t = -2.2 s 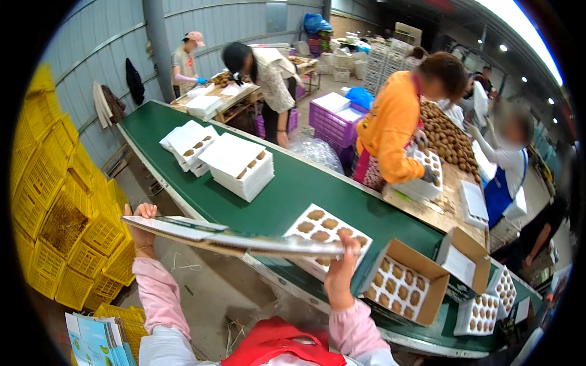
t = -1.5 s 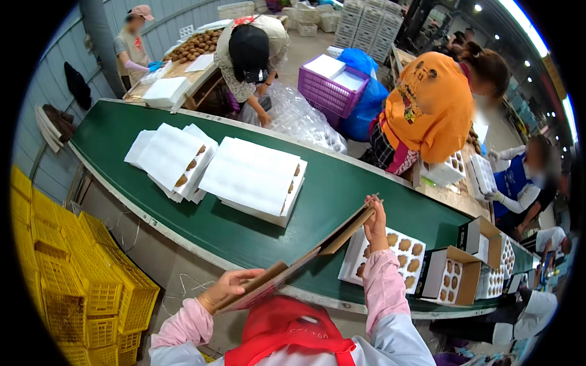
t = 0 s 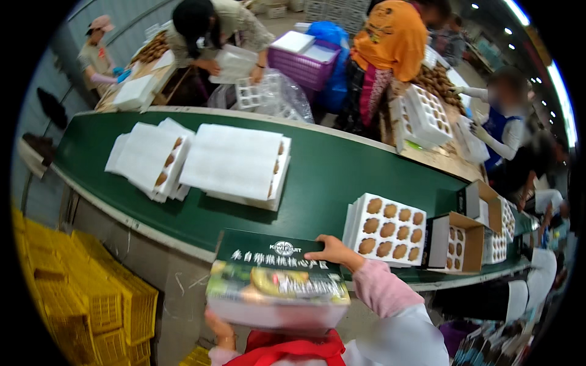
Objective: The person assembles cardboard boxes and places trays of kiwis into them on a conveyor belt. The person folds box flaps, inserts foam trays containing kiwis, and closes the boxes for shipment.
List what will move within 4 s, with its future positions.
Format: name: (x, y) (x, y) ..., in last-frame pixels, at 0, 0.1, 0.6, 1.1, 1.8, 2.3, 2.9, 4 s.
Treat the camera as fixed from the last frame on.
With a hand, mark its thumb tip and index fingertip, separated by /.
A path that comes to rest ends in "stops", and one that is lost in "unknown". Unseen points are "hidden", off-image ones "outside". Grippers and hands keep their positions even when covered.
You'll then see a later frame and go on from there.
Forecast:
green printed kiwi cardboard box: (277, 279) (273, 295) (286, 257) (294, 262) stops
white foam tray of kiwis: (390, 229) (390, 229) (390, 229) (382, 231) (387, 234) (386, 233) (420, 192) (289, 257)
left hand: (221, 306)/(222, 301) (228, 299)/(232, 295) (273, 232)/(262, 206) (350, 225)/(335, 227) (373, 223)/(361, 223) (371, 214)/(351, 224) (401, 160)/(393, 159) (241, 247)/(250, 239)
right hand: (309, 259)/(318, 243) (328, 278)/(332, 254) (314, 301)/(309, 298) (402, 238)/(396, 242) (418, 240)/(408, 241) (421, 233)/(411, 238) (466, 208)/(450, 204) (339, 269)/(343, 254)

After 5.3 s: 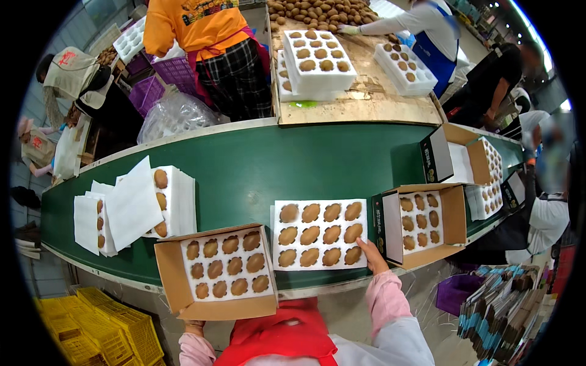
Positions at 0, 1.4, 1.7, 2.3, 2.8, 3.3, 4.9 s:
green printed kiwi cardboard box: (218, 272) (299, 185) (296, 185) (296, 185) (296, 185) (295, 180) (465, 167)
green printed kiwi cardboard box: (423, 224) (423, 224) (423, 224) (423, 224) (423, 224) (436, 229) (471, 208)
white foam tray of kiwis: (226, 266) (304, 190) (298, 188) (298, 188) (298, 188) (296, 191) (465, 172)
white foam tray of kiwis: (320, 234) (347, 274) (353, 281) (259, 296) (148, 193) (207, 195) (207, 195)
left hand: (178, 297)/(191, 287) (288, 250)/(287, 249) (328, 268)/(311, 261) (216, 288)/(212, 270) (117, 198)/(125, 196) (272, 225)/(281, 212) (504, 332)/(521, 323)
right hand: (356, 238)/(354, 237) (384, 284)/(374, 282) (383, 298)/(371, 291) (319, 309)/(308, 299) (176, 187)/(185, 191) (415, 265)/(428, 255) (500, 356)/(506, 352)

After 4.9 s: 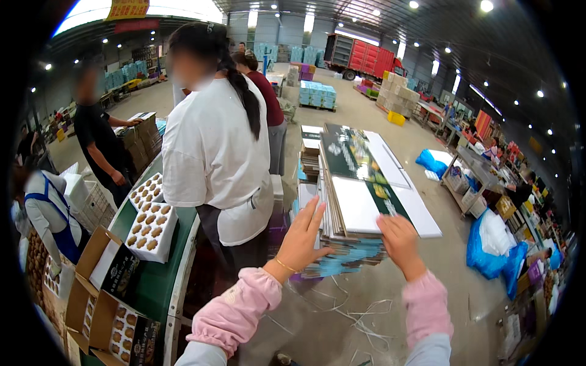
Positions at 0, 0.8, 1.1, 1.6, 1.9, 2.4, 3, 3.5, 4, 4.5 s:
green printed kiwi cardboard box: (375, 178) (137, 357) outside outside outside outside outside outside outside outside
right hand: (389, 234)/(384, 223) (129, 289)/(122, 277) (103, 328)/(100, 324) (92, 333)/(95, 322) (104, 336)/(100, 318) outside (135, 353)/(139, 347) outside unknown

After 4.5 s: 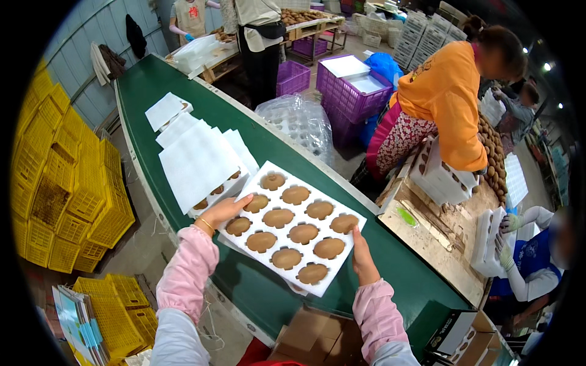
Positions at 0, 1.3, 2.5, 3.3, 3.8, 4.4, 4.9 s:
green printed kiwi cardboard box: (320, 340) (320, 340) (320, 340) (320, 340) (337, 356) (451, 354) outside
white foam tray of kiwis: (291, 227) (292, 227) (352, 313) (331, 356) outside (453, 365) outside
left hand: (248, 195)/(251, 199) (261, 189)/(253, 198) (285, 293)/(298, 256) (296, 323)/(294, 317) (276, 342)/(285, 334) (427, 314)/(425, 315) outside
right hand: (355, 225)/(343, 221) (366, 234)/(352, 232) (441, 321)/(427, 306) (367, 358)/(374, 349) outside unknown

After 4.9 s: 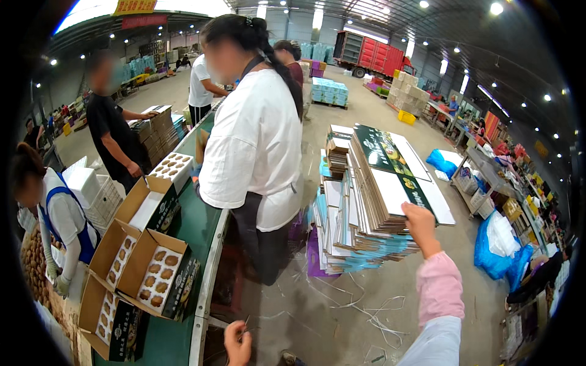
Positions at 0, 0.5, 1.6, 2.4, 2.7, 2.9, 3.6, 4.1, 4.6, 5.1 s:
green printed kiwi cardboard box: (401, 174) (175, 348) outside outside outside outside outside outside outside outside
left hand: (243, 336)/(237, 327) (128, 336)/(107, 308) outside unknown
right hand: (411, 216)/(407, 206) (483, 106)/(462, 96) outside/(140, 356) outside/(130, 347) outside outside (159, 362)/(171, 361) outside outside outside

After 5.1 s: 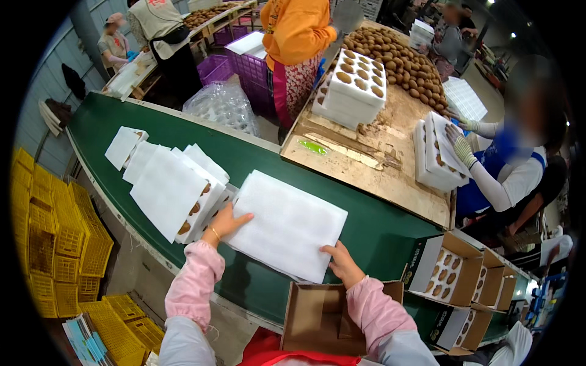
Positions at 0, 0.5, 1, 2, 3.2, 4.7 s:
green printed kiwi cardboard box: (334, 318) (334, 318) (334, 318) (334, 318) (411, 324) (456, 348)
kiwi tray covered with white foam sheet: (287, 225) (297, 223) (314, 218) (356, 333) (405, 324) (455, 347)
left hand: (253, 215)/(237, 204) (265, 211)/(263, 207) (289, 211)/(262, 211) (315, 330)/(317, 313) (382, 313)/(377, 313) outside/(257, 356)
right hand: (322, 242)/(324, 235) (337, 230)/(337, 231) (359, 217)/(351, 221) (394, 337)/(396, 323) outside outside/(421, 363)

